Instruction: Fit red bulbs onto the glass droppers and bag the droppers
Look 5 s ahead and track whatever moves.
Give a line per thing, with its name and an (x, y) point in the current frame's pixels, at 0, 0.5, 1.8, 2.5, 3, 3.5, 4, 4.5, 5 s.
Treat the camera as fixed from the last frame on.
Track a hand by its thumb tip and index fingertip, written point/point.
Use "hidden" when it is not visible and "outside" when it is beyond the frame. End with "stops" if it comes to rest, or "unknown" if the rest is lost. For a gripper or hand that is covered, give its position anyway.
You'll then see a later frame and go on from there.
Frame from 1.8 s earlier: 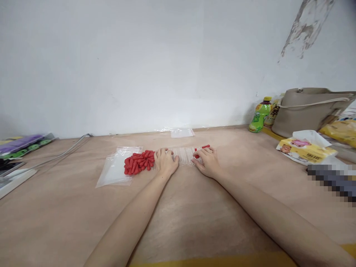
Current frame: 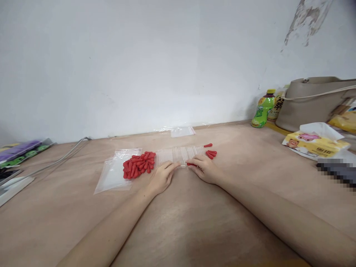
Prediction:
red rubber bulb: (191, 165) (190, 165) (191, 167) (189, 172) (191, 167) (191, 167) (192, 168) (193, 168) (194, 161)
left hand: (172, 169)/(181, 165) (175, 169)/(182, 165) (173, 171)/(183, 166) (173, 172)/(183, 170) (176, 169)/(179, 167) stops
right hand: (190, 166)/(185, 164) (189, 167)/(185, 166) (189, 169)/(186, 168) (188, 174)/(184, 171) (188, 168)/(187, 168) (189, 170)/(188, 170) (189, 171)/(186, 169) (191, 170)/(188, 170) (190, 164)/(189, 158)

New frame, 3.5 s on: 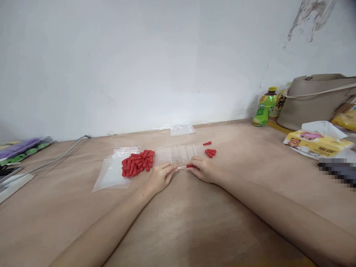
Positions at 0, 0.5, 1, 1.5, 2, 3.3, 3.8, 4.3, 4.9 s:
red rubber bulb: (190, 166) (191, 167) (191, 166) (192, 159) (222, 135) (211, 142) stops
red rubber bulb: (207, 143) (207, 143) (207, 143) (207, 143) (207, 143) (207, 143) (218, 134) (217, 133) (188, 166)
clear glass dropper tube: (180, 168) (181, 167) (181, 168) (181, 164) (222, 148) hidden (217, 151) stops
clear glass dropper tube: hidden hidden hidden hidden hidden hidden hidden (194, 141) (180, 169)
left hand: (176, 170)/(181, 167) (179, 170)/(184, 166) (176, 171)/(180, 168) (177, 169)/(180, 165) (178, 169)/(179, 158) (188, 154)/(186, 155) (201, 151)/(195, 148) (193, 147)/(189, 146) (172, 173)/(177, 171)
right hand: (188, 169)/(187, 169) (188, 170)/(186, 168) (190, 169)/(187, 168) (190, 163)/(188, 156) (217, 136)/(219, 134) (207, 143)/(207, 143) (215, 132)/(216, 134) (216, 133)/(215, 133) (192, 168)/(185, 166)

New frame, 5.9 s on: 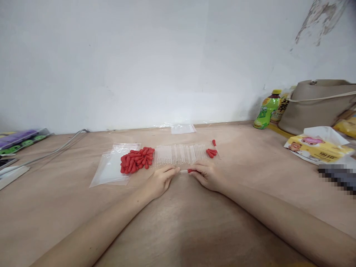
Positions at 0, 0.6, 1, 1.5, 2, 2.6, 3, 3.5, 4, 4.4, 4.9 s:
red rubber bulb: (191, 171) (194, 169) (193, 171) (191, 173) (194, 157) (217, 137) (216, 141) stops
red rubber bulb: hidden hidden hidden hidden hidden hidden hidden (214, 152) (214, 152) (192, 148) (193, 164)
clear glass dropper tube: (182, 171) (182, 171) (182, 173) (181, 175) (182, 167) (218, 149) (220, 150) stops
left hand: (174, 174)/(183, 172) (175, 173)/(178, 170) (177, 175)/(179, 175) (178, 176)/(180, 177) (181, 176)/(181, 169) (181, 176)/(182, 177) (181, 176)/(182, 177) (181, 176)/(182, 177) (177, 173)/(177, 175) (172, 162)/(171, 161) (177, 149)/(172, 149)
right hand: (192, 172)/(187, 173) (192, 171)/(188, 170) (192, 174)/(189, 174) (188, 177)/(187, 176) (192, 161)/(193, 153) (216, 142)/(214, 138) (215, 142)/(216, 141) (215, 141)/(217, 141) (208, 150)/(217, 152) (195, 148)/(196, 151) (193, 166)/(189, 163)

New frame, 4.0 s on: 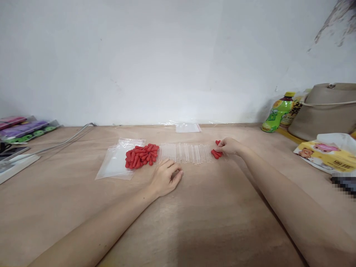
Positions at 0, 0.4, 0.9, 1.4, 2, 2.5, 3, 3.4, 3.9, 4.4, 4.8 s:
red rubber bulb: (219, 153) (197, 147) (197, 163) (198, 163) (196, 167) (196, 169) (196, 172) (200, 168) (200, 170) stops
clear glass dropper tube: hidden hidden hidden (186, 149) (188, 166) (189, 170) (189, 171) (188, 168) (188, 171) stops
left hand: (181, 171)/(181, 173) (176, 160)/(175, 158) (182, 147)/(176, 147) (181, 151)/(180, 152) (181, 169)/(186, 166) (183, 172)/(188, 170) (182, 173)/(188, 172) (182, 170)/(186, 167) (183, 173)/(186, 172) (183, 173)/(185, 173) (183, 172)/(183, 176)
right hand: (213, 150)/(222, 152) (200, 148)/(201, 150) (197, 165)/(193, 161) (199, 165)/(196, 165) (197, 169)/(191, 167) (197, 171)/(193, 171) (196, 174)/(193, 174) (198, 170)/(195, 168) (197, 173)/(195, 172) stops

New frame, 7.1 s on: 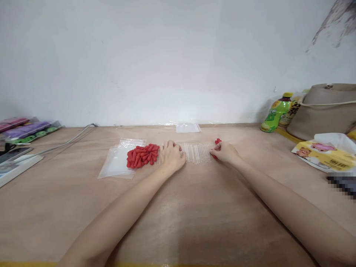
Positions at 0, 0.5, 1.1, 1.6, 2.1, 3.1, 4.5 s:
red rubber bulb: (214, 156) (207, 161) (199, 162) (197, 166) (197, 170) (200, 170) (200, 168)
left hand: (184, 152)/(181, 152) (188, 148)/(181, 148) (180, 166)/(183, 164) (180, 171)/(186, 166) (181, 172)/(188, 170) (183, 170)/(185, 173) (185, 171)/(185, 177)
right hand: (212, 151)/(215, 151) (205, 161)/(206, 159) (200, 165)/(195, 164) (198, 170)/(192, 168) (198, 171)/(192, 171) (198, 172)/(195, 172) (196, 172)/(192, 169)

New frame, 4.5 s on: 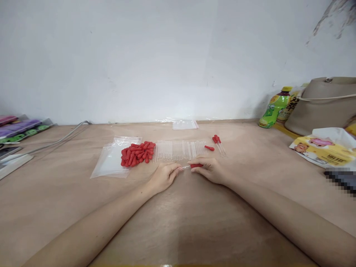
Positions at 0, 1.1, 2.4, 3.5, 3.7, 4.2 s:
red rubber bulb: (196, 165) (213, 135) (207, 141) stops
red rubber bulb: (210, 148) (210, 148) (198, 164) (196, 163) (196, 163) (194, 166)
clear glass dropper tube: (185, 168) (209, 142) (214, 148) stops
left hand: (181, 168)/(182, 175) (182, 171)/(184, 172) (192, 147)/(186, 147) (176, 165)/(184, 162) (177, 166)/(185, 163) (177, 169)/(186, 166)
right hand: (193, 169)/(189, 167) (211, 137)/(211, 135) (199, 165)/(199, 166) (196, 165)/(192, 164) (194, 166)/(191, 166) (195, 168)/(191, 169)

